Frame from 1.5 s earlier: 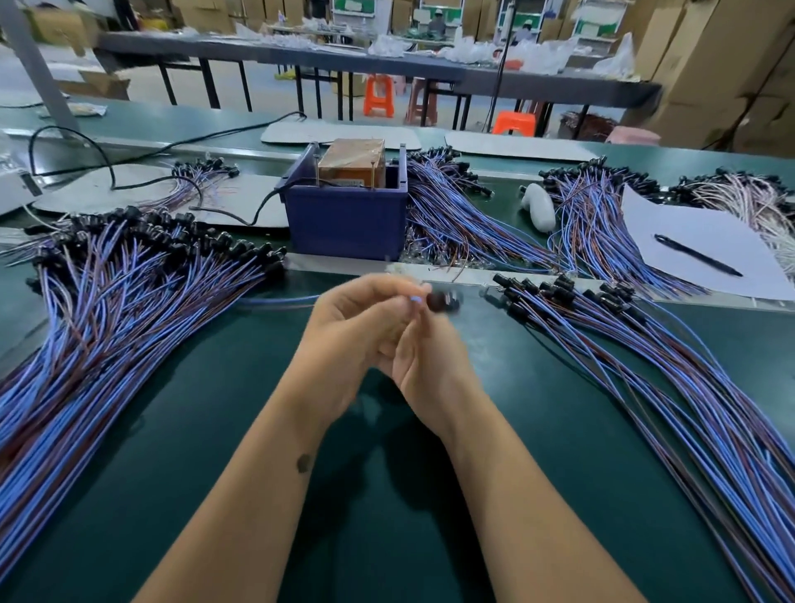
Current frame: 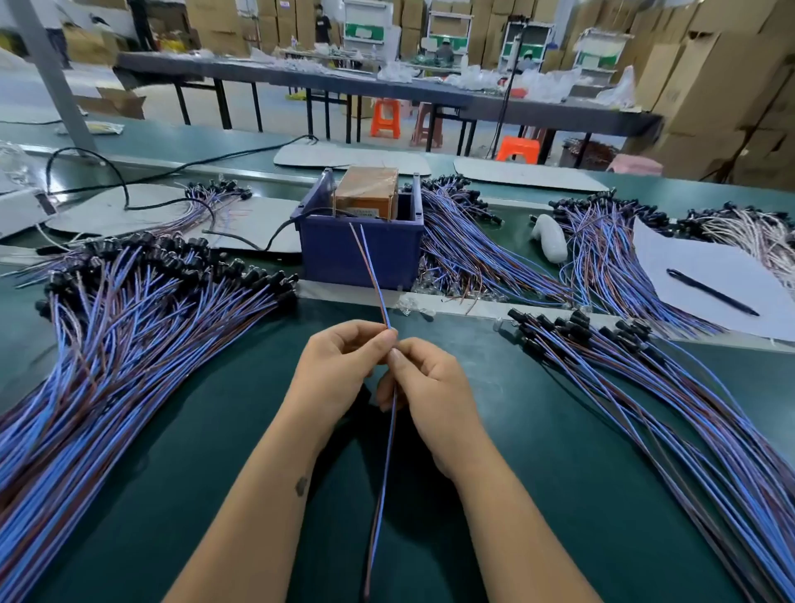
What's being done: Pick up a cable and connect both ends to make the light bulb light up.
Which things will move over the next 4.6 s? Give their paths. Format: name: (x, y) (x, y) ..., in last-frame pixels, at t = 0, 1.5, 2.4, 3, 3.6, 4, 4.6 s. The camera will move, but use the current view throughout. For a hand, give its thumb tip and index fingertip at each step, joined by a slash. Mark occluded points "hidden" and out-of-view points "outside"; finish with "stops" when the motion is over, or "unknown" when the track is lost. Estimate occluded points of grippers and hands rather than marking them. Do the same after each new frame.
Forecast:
blue and brown cable with bulb: (394, 404) (368, 446) (363, 446) (367, 451) (365, 465) (367, 477) (370, 324)
left hand: (394, 331)/(397, 337) (318, 320)/(336, 302) (324, 324)/(339, 303) (331, 326)/(345, 304) (363, 326)/(378, 326) (373, 333)/(376, 337) (328, 305)/(328, 315)
right hand: (388, 352)/(375, 368) (427, 330)/(405, 316) (424, 331)/(403, 317) (418, 331)/(398, 314) (388, 344)/(396, 344) (367, 364)/(374, 363) (406, 329)/(382, 319)

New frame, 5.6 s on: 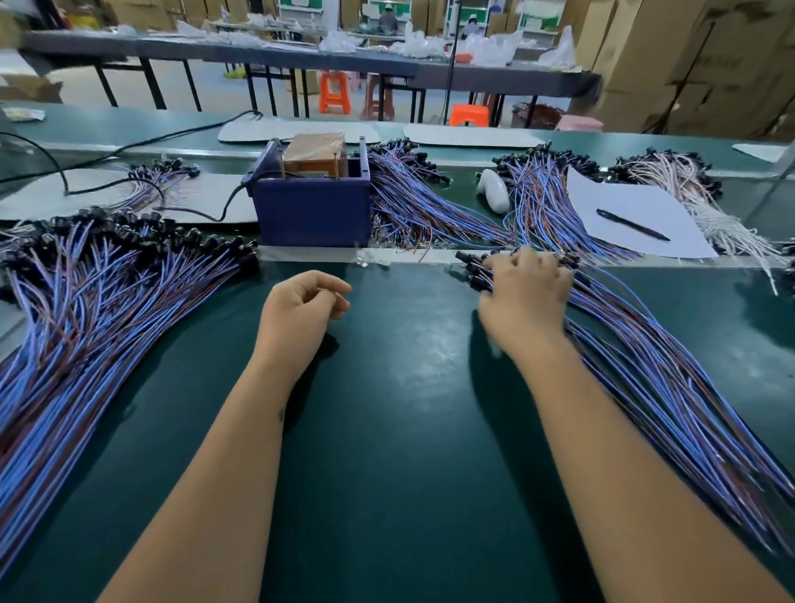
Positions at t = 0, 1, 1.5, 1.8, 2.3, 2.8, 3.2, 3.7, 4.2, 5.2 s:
blue and brown cable with bulb: hidden hidden hidden (221, 281) (308, 291) (373, 344) (352, 368) (361, 382) (367, 401) (346, 404)
left hand: (323, 300)/(351, 290) (222, 309)/(212, 288) (236, 302)/(239, 299) (242, 264)/(247, 254) (383, 320)/(397, 326) (327, 261)/(326, 301) (333, 281)/(359, 282) (323, 275)/(346, 274) (296, 279)/(310, 279) (285, 308)/(298, 281)
right hand: (490, 288)/(491, 264) (318, 320)/(312, 322) (317, 321)/(311, 324) (323, 318)/(311, 323) (366, 273)/(335, 292) (361, 282)/(352, 275) (342, 284)/(341, 285) (329, 273)/(323, 283) (362, 282)/(344, 280) (391, 269)/(380, 272)

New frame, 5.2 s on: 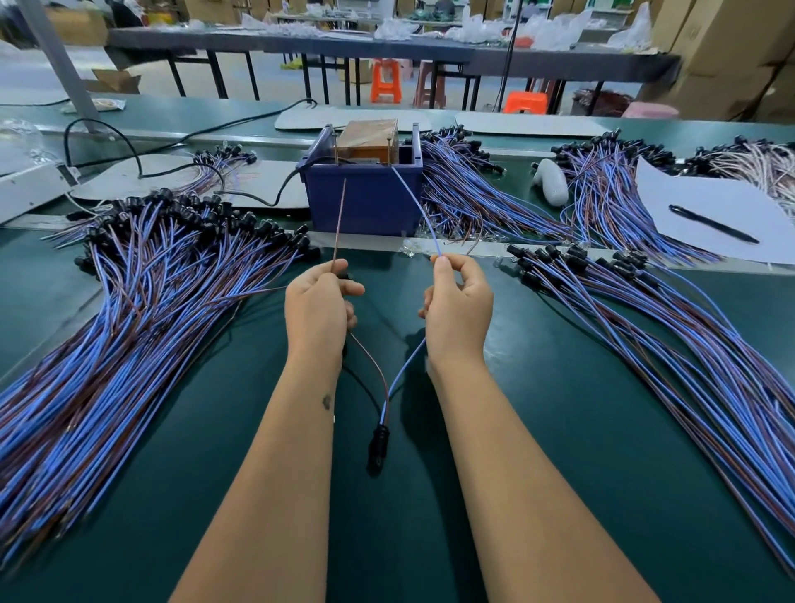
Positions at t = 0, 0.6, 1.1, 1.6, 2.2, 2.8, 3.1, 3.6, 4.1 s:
blue and brown cable with bulb: (388, 393) (394, 378) (393, 375) (390, 375) (387, 375) (391, 359) (389, 356) (358, 288) (445, 321)
left hand: (333, 293)/(347, 267) (322, 287)/(340, 258) (320, 288)/(336, 258) (322, 285)/(329, 255) (328, 280)/(330, 251) (377, 268)/(389, 252) (373, 263)/(383, 265) (335, 257)/(328, 262) (417, 332)/(446, 319)
right hand: (442, 260)/(430, 262) (450, 267)/(437, 249) (448, 260)/(436, 245) (445, 260)/(433, 243) (443, 259)/(431, 243) (393, 265)/(384, 246) (395, 275)/(375, 255) (343, 298)/(342, 251) (465, 254)/(441, 263)

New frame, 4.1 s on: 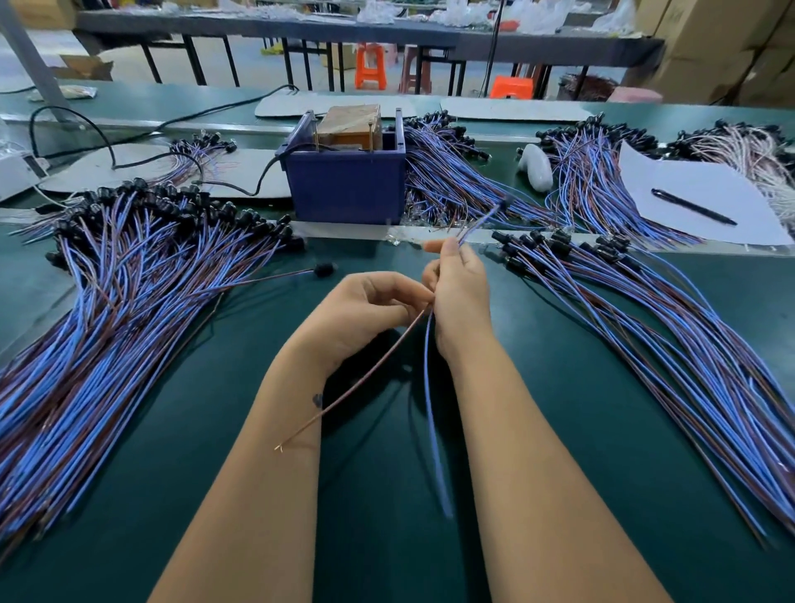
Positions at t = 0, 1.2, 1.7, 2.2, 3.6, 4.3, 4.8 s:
blue and brown cable with bulb: (205, 290) (209, 297) (266, 267) (333, 195) (394, 289) (365, 327) (360, 363)
left hand: (403, 320)/(431, 306) (283, 286)/(278, 263) (315, 247)/(338, 230) (288, 227)/(305, 276) (366, 243)/(370, 250) (360, 254)/(373, 263) (316, 268)/(342, 259)
right hand: (450, 241)/(426, 250) (378, 289)/(389, 267) (381, 285)/(392, 279) (396, 293)/(390, 279) (409, 255)/(392, 266) (373, 270)/(370, 291) (418, 254)/(407, 260)

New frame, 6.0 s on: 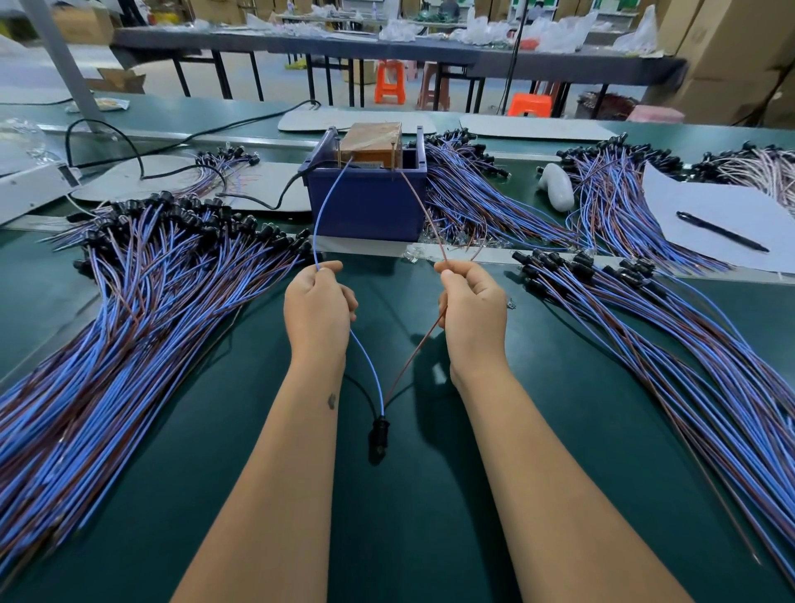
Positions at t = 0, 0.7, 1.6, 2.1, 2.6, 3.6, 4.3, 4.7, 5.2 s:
blue and brown cable with bulb: (374, 372) (374, 369) (378, 370) (379, 340) (381, 291) (667, 389) hidden hidden hidden
blue and brown cable with bulb: hidden hidden hidden hidden hidden hidden hidden (239, 316) (372, 297)
left hand: (320, 279)/(342, 267) (319, 280)/(342, 270) (317, 282)/(336, 266) (382, 267)/(400, 268) (349, 258)/(354, 266) (493, 354)/(515, 358) (330, 293)/(338, 283) (301, 297)/(298, 278) (341, 235)/(353, 263)
right hand: (446, 278)/(433, 268) (442, 274)/(430, 262) (449, 270)/(436, 258) (403, 282)/(389, 264) (379, 304)/(375, 261) (610, 254)/(619, 284) (395, 310)/(384, 303) (395, 310)/(382, 313) (404, 272)/(392, 258)

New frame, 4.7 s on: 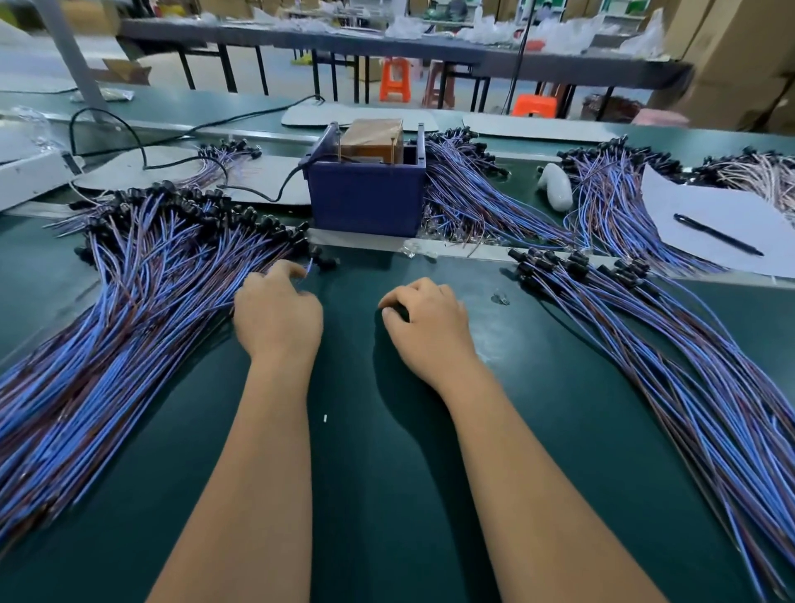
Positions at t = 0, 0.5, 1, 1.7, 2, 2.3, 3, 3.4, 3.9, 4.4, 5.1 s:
blue and brown cable with bulb: (236, 305) (366, 288) (430, 308) (404, 320) (386, 335) (386, 347) (380, 344) (372, 345) (380, 336) (384, 336) (377, 340)
left hand: (298, 288)/(296, 270) (337, 227)/(348, 253) (395, 281)/(411, 317) (387, 277)/(400, 285) (361, 265)/(373, 265) (356, 269)/(373, 265) (351, 261)/(370, 254) (347, 260)/(366, 253) (338, 262)/(357, 253) (333, 262)/(353, 257) (328, 267)/(348, 259)
right hand: (390, 303)/(378, 306) (399, 264)/(387, 251) (423, 267)/(409, 260) (397, 289)/(391, 287) (408, 285)/(399, 282) (417, 280)/(409, 277) (424, 267)/(415, 265) (423, 268)/(414, 266) (431, 263)/(425, 258) (426, 263)/(417, 256) (417, 274)/(408, 268)

